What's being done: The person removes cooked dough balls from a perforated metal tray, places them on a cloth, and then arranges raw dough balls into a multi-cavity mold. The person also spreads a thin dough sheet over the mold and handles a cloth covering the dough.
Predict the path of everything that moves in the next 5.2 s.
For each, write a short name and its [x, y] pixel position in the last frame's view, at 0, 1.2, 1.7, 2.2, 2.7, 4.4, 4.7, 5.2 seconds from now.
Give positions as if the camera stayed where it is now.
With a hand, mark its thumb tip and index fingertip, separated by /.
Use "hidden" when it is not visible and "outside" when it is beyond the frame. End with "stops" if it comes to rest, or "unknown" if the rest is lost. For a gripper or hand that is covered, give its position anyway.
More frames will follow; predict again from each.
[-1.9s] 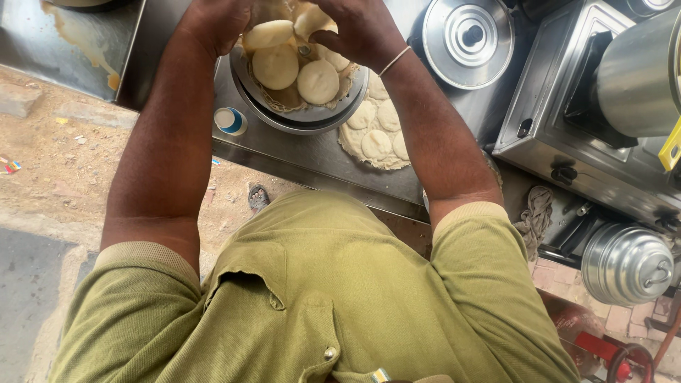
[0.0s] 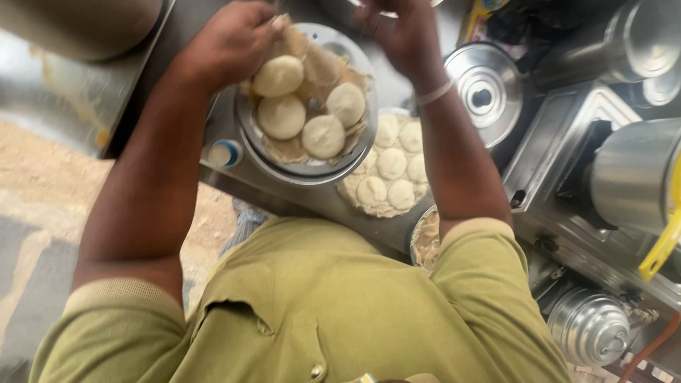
tan frayed steaming cloth: [309, 90] [300, 95] [296, 91] [301, 104] [298, 103] [294, 93] [298, 114] [303, 135]
round white idli: [279, 76] [376, 19] hidden hidden hidden hidden hidden hidden
left hand: [279, 25]/[281, 30] [269, 35]/[261, 47] [257, 92]/[246, 51] [261, 86]/[258, 80] [260, 84]/[274, 83] [260, 117]/[244, 97] [263, 101]/[253, 98] [275, 111]/[287, 108]

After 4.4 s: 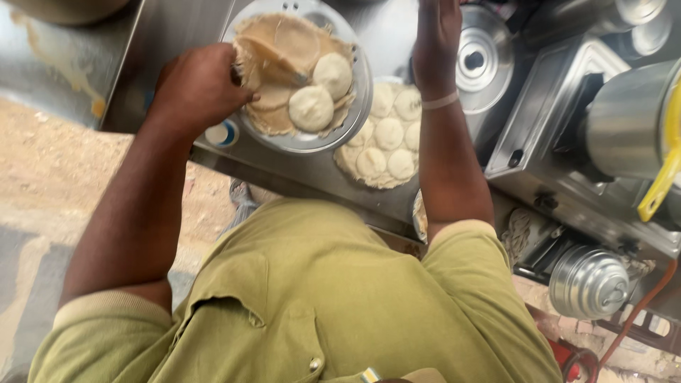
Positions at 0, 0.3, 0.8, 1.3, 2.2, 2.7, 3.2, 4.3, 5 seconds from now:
tan frayed steaming cloth: [289, 72] [295, 95] [301, 116] [301, 115] [289, 105] [280, 96] [283, 100] [325, 130] [232, 183]
round white idli: [311, 109] [311, 109] [323, 133] [314, 139] [402, 105] hidden hidden hidden hidden
round white idli: [332, 76] [332, 76] [332, 76] [329, 94] [327, 92] [325, 86] [324, 93] [404, 129] hidden
left hand: [256, 99]/[238, 79] [259, 82]/[248, 80] [271, 91]/[283, 88] [271, 83]/[283, 83] [249, 72]/[257, 71] [239, 78]/[246, 80] [247, 74]/[263, 57] [257, 102]/[265, 98] [184, 199]/[201, 178]

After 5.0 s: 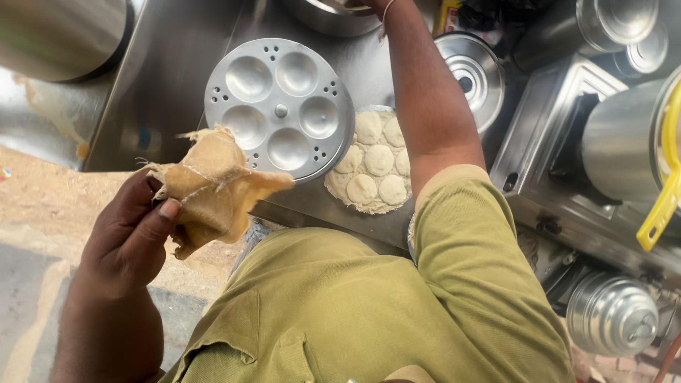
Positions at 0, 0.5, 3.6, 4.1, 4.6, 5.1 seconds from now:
tan frayed steaming cloth: [213, 189] [244, 187] [277, 131] [282, 127] [287, 128] [281, 132]
left hand: [168, 205]/[185, 187] [241, 180]/[250, 168] [251, 101]/[248, 95] [235, 110]/[242, 107] [230, 132]/[235, 122] [265, 162]/[258, 147]

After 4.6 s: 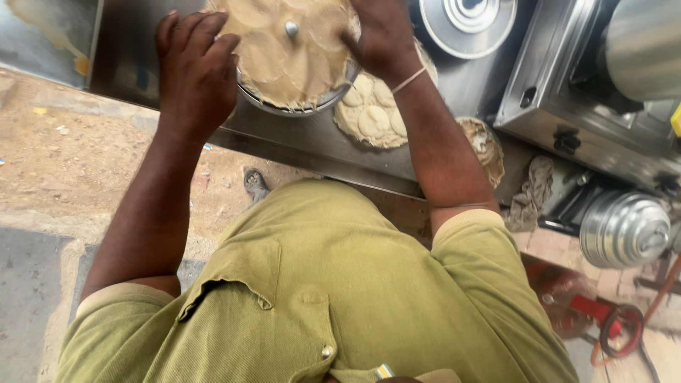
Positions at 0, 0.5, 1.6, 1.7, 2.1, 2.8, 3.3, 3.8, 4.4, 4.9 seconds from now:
tan frayed steaming cloth: [292, 43] [287, 49] [318, 46] stops
left hand: [226, 62]/[231, 49] [268, 98]/[258, 80] [281, 177]/[280, 167] [283, 169]/[283, 154] [282, 159]/[280, 143] [287, 164]/[287, 152] [290, 166]/[287, 151] [295, 170]/[292, 153] [297, 171]/[294, 154] [301, 172]/[297, 155]
right hand: [328, 49]/[324, 28] [331, 122]/[333, 81] [418, 99]/[424, 83] [399, 97]/[402, 79] [321, 114]/[344, 66] [316, 103]/[336, 64] [445, 59]/[455, 54] [429, 54]/[432, 50] [388, 44]/[383, 41] [393, 46]/[393, 47]

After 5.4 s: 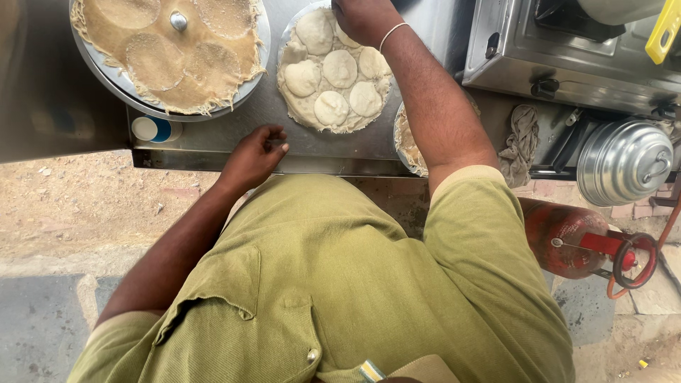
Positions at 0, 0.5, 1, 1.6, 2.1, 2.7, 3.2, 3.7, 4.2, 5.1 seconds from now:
cream cloth with a batch of small idlis: [337, 69] [330, 73] [339, 82] [344, 89] [331, 79] [338, 82] [358, 82] [363, 82] [369, 75] [352, 90]
left hand: [287, 148]/[280, 129] [301, 129]/[281, 97] [308, 102]/[287, 55] [295, 72]/[289, 59] [295, 116]/[288, 88] [327, 140]/[332, 122] [335, 99]/[332, 106] [336, 97]/[332, 102] [340, 91]/[337, 96] [339, 149]/[328, 143]
right hand: [334, 7]/[337, 6] [331, 21]/[334, 18] [353, 36]/[357, 34] [365, 43]/[368, 42] unknown

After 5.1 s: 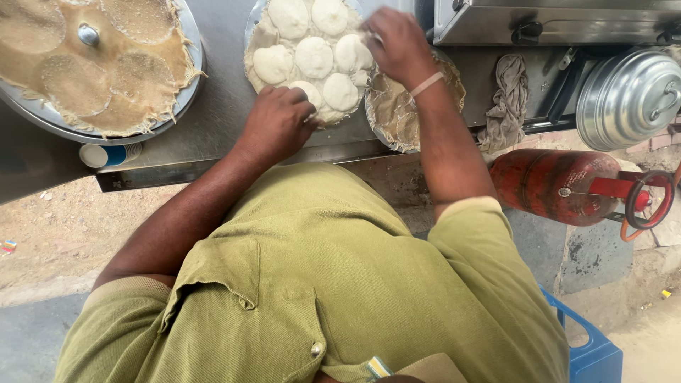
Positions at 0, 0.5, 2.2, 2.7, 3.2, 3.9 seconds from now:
cream cloth with a batch of small idlis: [312, 57] [313, 62] [319, 42] [314, 31] [315, 51] [312, 49]
left hand: [317, 126]/[305, 121] [284, 93]/[278, 80] [280, 21]/[280, 27] [288, 60]/[293, 50] [293, 94]/[305, 86] [354, 121]/[339, 71]
right hand: [363, 39]/[362, 33] [277, 15]/[263, 12] [373, 1]/[369, 4] [367, 38]/[361, 41] [363, 76]/[363, 74] [357, 75]/[356, 76]

